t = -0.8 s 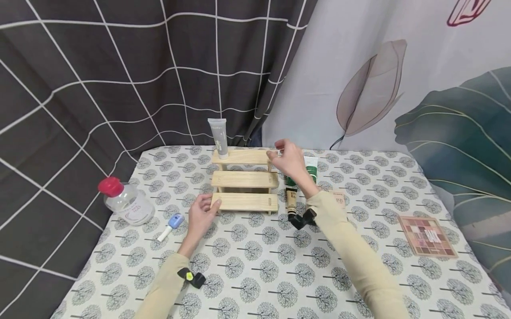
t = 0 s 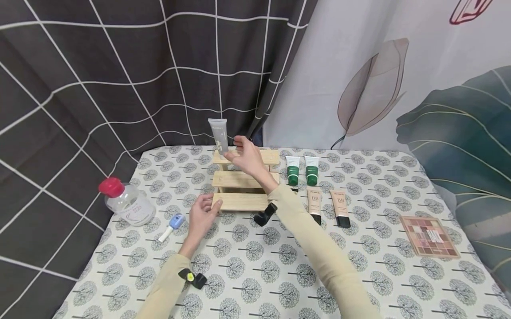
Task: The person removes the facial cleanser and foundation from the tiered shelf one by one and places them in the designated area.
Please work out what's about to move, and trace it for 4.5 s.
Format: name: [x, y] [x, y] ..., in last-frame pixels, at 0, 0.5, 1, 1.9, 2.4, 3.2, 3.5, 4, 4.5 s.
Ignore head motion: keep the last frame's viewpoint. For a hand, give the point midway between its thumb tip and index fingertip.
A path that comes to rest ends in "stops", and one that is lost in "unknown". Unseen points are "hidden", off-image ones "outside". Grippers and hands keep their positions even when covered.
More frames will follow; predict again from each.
silver facial cleanser tube: [219, 136] [219, 137] [225, 133] [258, 131] [281, 130] [317, 128] [326, 132] [335, 147] [336, 157]
right hand: [232, 145] [224, 147] [226, 146] [260, 145] [280, 144] [314, 144] [325, 148] [336, 159] [339, 169]

